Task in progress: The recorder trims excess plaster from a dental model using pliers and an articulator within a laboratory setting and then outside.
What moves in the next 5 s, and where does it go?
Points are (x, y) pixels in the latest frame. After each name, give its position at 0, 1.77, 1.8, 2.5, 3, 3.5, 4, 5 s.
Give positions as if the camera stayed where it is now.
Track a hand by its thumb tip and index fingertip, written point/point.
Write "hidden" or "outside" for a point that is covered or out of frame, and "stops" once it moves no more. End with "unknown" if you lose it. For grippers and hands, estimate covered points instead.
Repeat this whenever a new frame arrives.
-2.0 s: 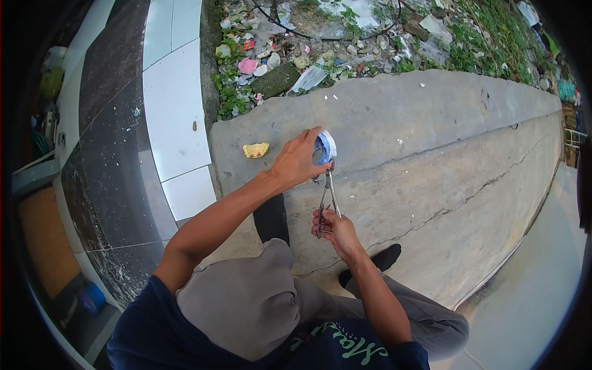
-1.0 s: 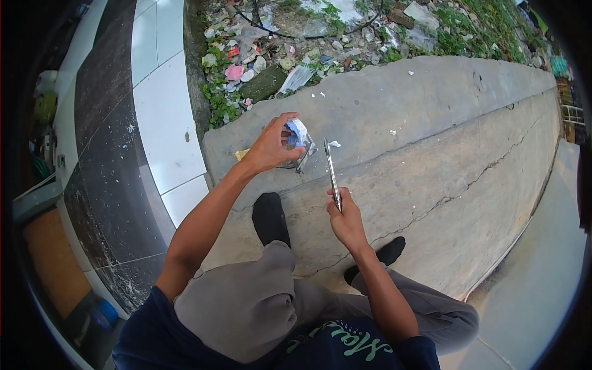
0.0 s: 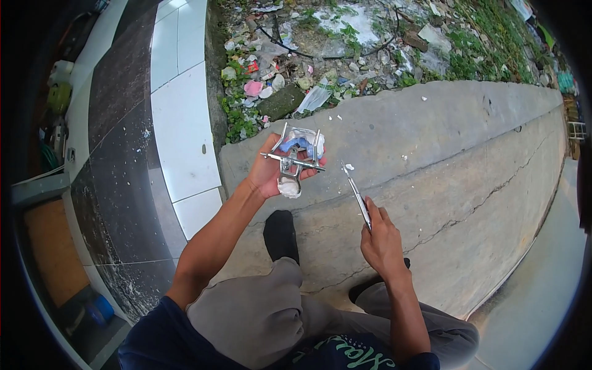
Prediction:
blue dental model with white plaster: (299, 145) (312, 166) (313, 167) (315, 167) (314, 140) (321, 137) (323, 139) (325, 129)
steel plaster pliers: (358, 197) (353, 196) (353, 197) (362, 201) (391, 182) (381, 174) (373, 174) (362, 181)
metal dental articulator: (292, 164) (323, 184) (323, 185) (331, 195) (333, 184) stops
left hand: (281, 128)/(317, 139) (313, 154)/(314, 156) (313, 155)/(315, 157) (309, 157)/(321, 165) (305, 139)/(323, 128) (311, 130)/(334, 123) (315, 139)/(333, 124) (324, 136)/(321, 115)
right hand: (370, 228)/(372, 199) (363, 214)/(364, 200) (363, 214)/(365, 201) (373, 220)/(378, 215) (399, 214)/(400, 196) (398, 207)/(401, 169) (398, 203)/(394, 169) (370, 208)/(372, 181)

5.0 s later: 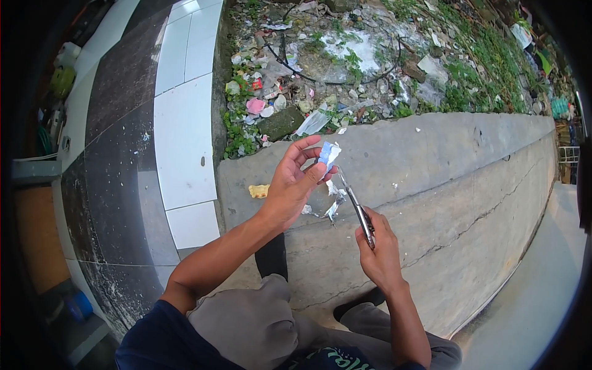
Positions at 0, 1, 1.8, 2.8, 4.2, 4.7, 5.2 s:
blue dental model with white plaster: (327, 156) (314, 154) (310, 155) (317, 161) (313, 159) (316, 170) (320, 175)
left hand: (326, 164)/(323, 143) (332, 173)/(314, 138) (329, 169)/(314, 146) (334, 180)/(319, 147) (328, 177)/(316, 143) (329, 193)/(320, 155) (332, 198)/(326, 164)
right hand: (361, 232)/(365, 207) (356, 229)/(358, 209) (356, 230)/(361, 217) (357, 240)/(360, 197) (351, 224)/(360, 204) (363, 230)/(369, 197) (358, 232)/(364, 198)

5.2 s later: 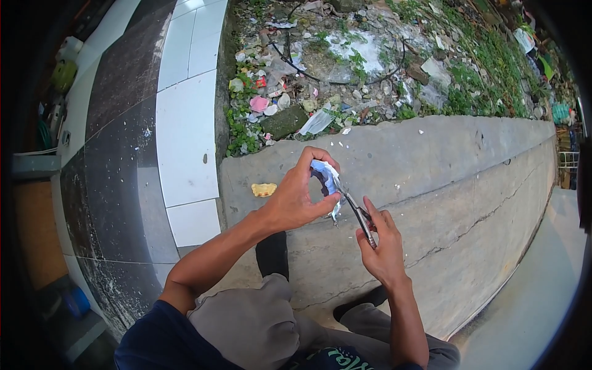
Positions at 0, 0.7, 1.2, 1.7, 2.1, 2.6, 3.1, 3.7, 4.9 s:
blue dental model with white plaster: (326, 176) (324, 181) (320, 192) (321, 197) (323, 195) (321, 200) (320, 189) (321, 190) (320, 195)
steel plaster pliers: (356, 210) (370, 204) (370, 204) (366, 211) (374, 210) (379, 215) (371, 208) (374, 201) (381, 208)
left hand: (337, 198)/(333, 164) (327, 175)/(331, 161) (323, 170)/(345, 189) (326, 176)/(342, 200) (326, 173)/(347, 198) (325, 180)/(345, 206) (314, 164)/(344, 184) (315, 165)/(344, 183) (319, 166)/(348, 187)
right hand: (361, 233)/(368, 199) (374, 227)/(381, 196) (394, 226)/(393, 184) (391, 234)/(385, 201) (400, 228)/(396, 194) (389, 239)/(382, 211) (398, 233)/(402, 190) (400, 233)/(405, 186) (395, 236)/(395, 206)

